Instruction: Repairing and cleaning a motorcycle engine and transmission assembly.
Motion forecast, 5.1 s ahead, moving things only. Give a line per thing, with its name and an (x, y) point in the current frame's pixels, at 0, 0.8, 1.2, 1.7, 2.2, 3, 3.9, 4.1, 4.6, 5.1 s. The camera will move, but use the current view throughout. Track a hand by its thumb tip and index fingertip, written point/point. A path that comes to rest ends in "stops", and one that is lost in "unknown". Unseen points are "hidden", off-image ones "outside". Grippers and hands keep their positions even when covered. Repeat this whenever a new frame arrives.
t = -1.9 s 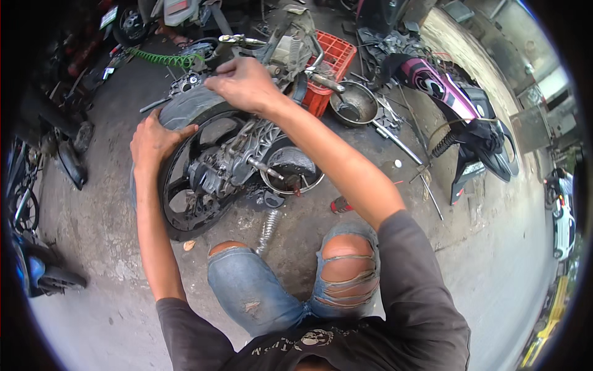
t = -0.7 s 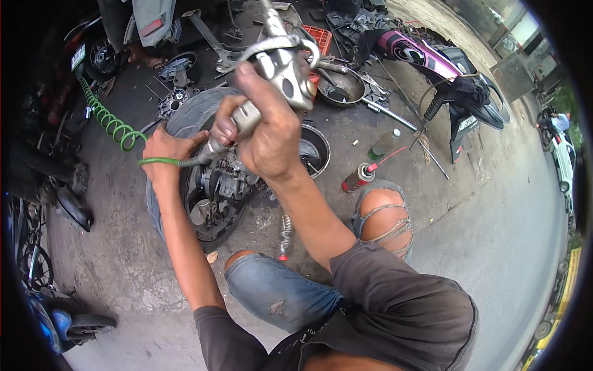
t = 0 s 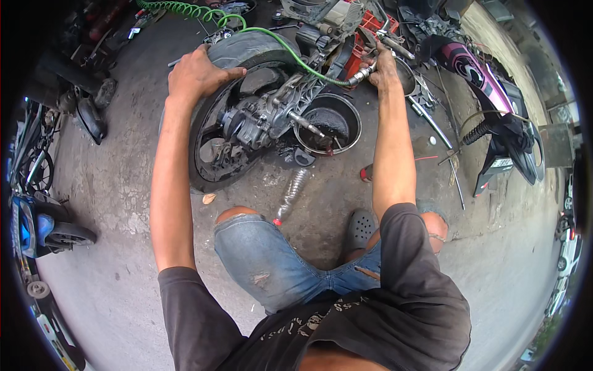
metal air blow gun with green coiled hose: (376, 56) (393, 58) (379, 62) (373, 85) (346, 98) (375, 68) (312, 124) (303, 133) (289, 134) (326, 133)
motorcycle rear wheel and engine assembly: (252, 113) (267, 113) (264, 115) (261, 118) (261, 118) (258, 112) (252, 114) (247, 114) (247, 110) (252, 110)
left hand: (242, 74)/(204, 49) (262, 86)/(221, 55) unknown
right hand: (376, 38)/(364, 42) (376, 43)/(374, 53) (361, 52)/(365, 60) (355, 84)/(355, 87) (340, 104)/(346, 104) (357, 61)/(360, 70) (326, 122)/(312, 107) (315, 133)/(302, 118) (297, 130)/(291, 116) (330, 128)/(314, 113)

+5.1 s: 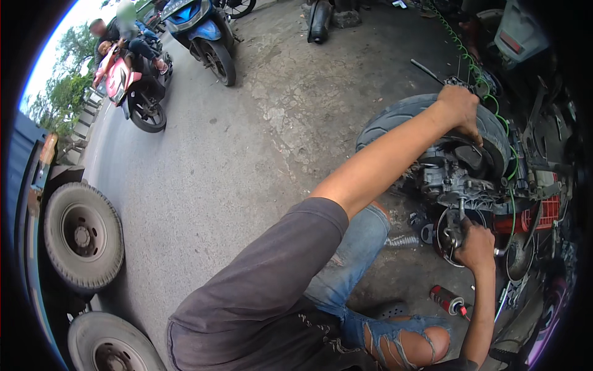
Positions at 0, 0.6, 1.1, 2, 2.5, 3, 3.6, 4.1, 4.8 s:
metal air blow gun with green coiled hose: (459, 237) (443, 228) (441, 226) (443, 229) (471, 217) (475, 226) (491, 216) (523, 200) (522, 193)
left hand: (474, 146)/(463, 107) (475, 137)/(470, 92) (463, 128)/(457, 86) (475, 141)/(467, 97) (473, 140)/(465, 94) (474, 140)/(465, 95) (474, 141)/(464, 98) (474, 143)/(462, 105) (477, 143)/(466, 107)
right hand: (464, 239)/(468, 217) (452, 235)/(457, 226) (448, 233)/(451, 222) (451, 235)/(456, 224) (474, 223)/(483, 218) (474, 232)/(483, 221) (494, 223)/(502, 219) (509, 200)/(520, 206) (508, 188)/(519, 195)

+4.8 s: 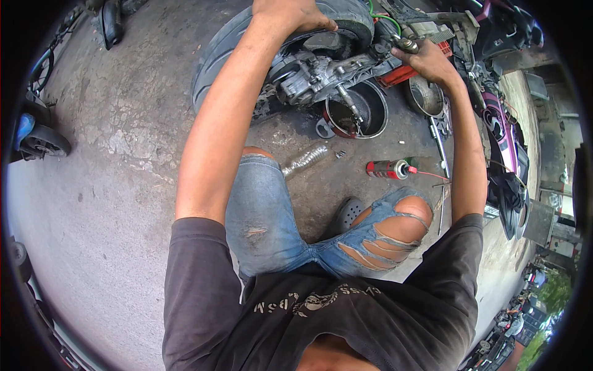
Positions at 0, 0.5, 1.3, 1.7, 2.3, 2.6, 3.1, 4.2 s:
metal air blow gun with green coiled hose: (408, 45) (361, 58) (383, 89) (396, 73) (406, 48) (396, 66) (336, 89) (317, 117)
motorcycle rear wheel and engine assembly: (298, 72) (293, 73) (297, 77) (310, 84) (313, 82) (307, 79) (293, 66) (288, 62)
left hand: (329, 21)/outside (335, 31)/(309, 6) (339, 54)/(314, 10) (353, 74)/(338, 22) (353, 74)/(336, 22) (346, 59)/(327, 9) (328, 24)/outside (308, 9)/outside
right hand: (389, 47)/(404, 49) (350, 73)/(364, 65) (386, 89)/(393, 82) (406, 78)/(414, 72) (414, 58)/(421, 54) (404, 77)/(403, 65) (346, 95)/(347, 78) (334, 120)/(333, 99)

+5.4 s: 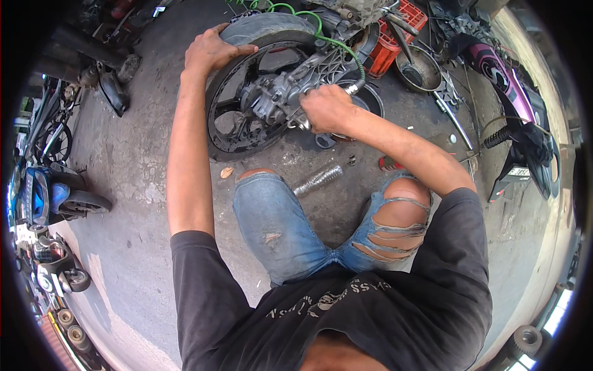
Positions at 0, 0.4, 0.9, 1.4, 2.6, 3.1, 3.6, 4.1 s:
metal air blow gun with green coiled hose: (302, 120) (312, 139) (328, 121) (354, 128) (363, 86) (342, 100) (357, 70) (351, 76)
right hand: (317, 125)/(312, 114) (319, 132)/(317, 129) (341, 116)/(338, 112) (357, 122)/(354, 115) (367, 85)/(367, 81) (352, 96)/(349, 84) (362, 73)/(365, 61) (355, 84)/(354, 70)

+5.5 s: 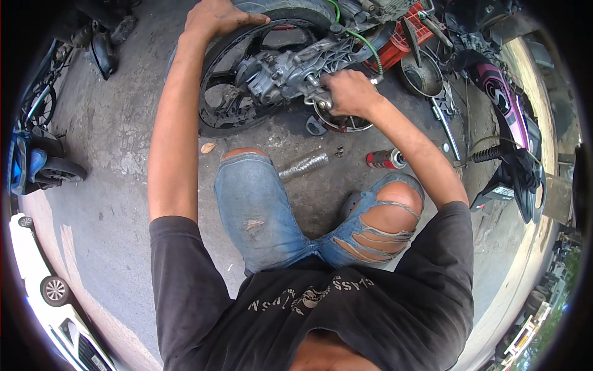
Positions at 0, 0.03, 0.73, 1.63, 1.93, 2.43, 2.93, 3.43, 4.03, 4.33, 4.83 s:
metal air blow gun with green coiled hose: (322, 97) (317, 107) (353, 71) (411, 108) (426, 91) (413, 62) (402, 68) (402, 61) (335, 75) (292, 94) (288, 92)
motorcycle rear wheel and engine assembly: (269, 70) (269, 69) (275, 63) (293, 66) (302, 61) (293, 61) (290, 65) (288, 66) (274, 66) (264, 65) (263, 65)
left hand: (266, 17)/outside (265, 18)/outside (264, 24)/outside (244, 24)/outside (257, 19)/outside (261, 22)/outside (264, 23)/outside (271, 24)/outside stops
right hand: (335, 100)/(335, 84) (332, 106)/(331, 88) (365, 75)/(367, 69) (392, 95)/(404, 86) (427, 79)/(423, 76) (410, 50)/(408, 50) (392, 52)/(391, 53) (398, 53)/(395, 55) (342, 86)/(342, 70) (308, 93)/(310, 77) (306, 95)/(308, 81)

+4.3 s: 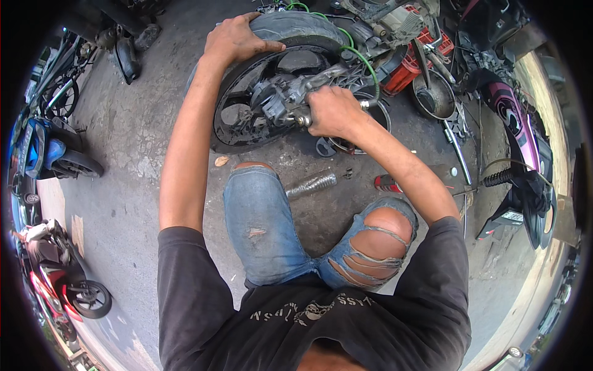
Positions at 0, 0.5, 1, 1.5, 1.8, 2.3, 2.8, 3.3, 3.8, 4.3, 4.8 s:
metal air blow gun with green coiled hose: (303, 118) (299, 115) (371, 89) (372, 90) (393, 81) (435, 84) (431, 56) (435, 58) (398, 153) (248, 128) (256, 123)
motorcycle rear wheel and engine assembly: (278, 88) (277, 88) (283, 89) (284, 90) (285, 90) (296, 90) (291, 85) (294, 84) (290, 86) stops
right hand: (318, 118)/(321, 101) (316, 120)/(319, 106) (369, 102)/(371, 89) (376, 98)/(380, 88) (385, 84)/(390, 85) (422, 70)/(421, 79) (421, 47)/(420, 54) (423, 48)/(417, 53) (386, 142)/(388, 113) (250, 135)/(251, 134) (259, 138)/(257, 136)

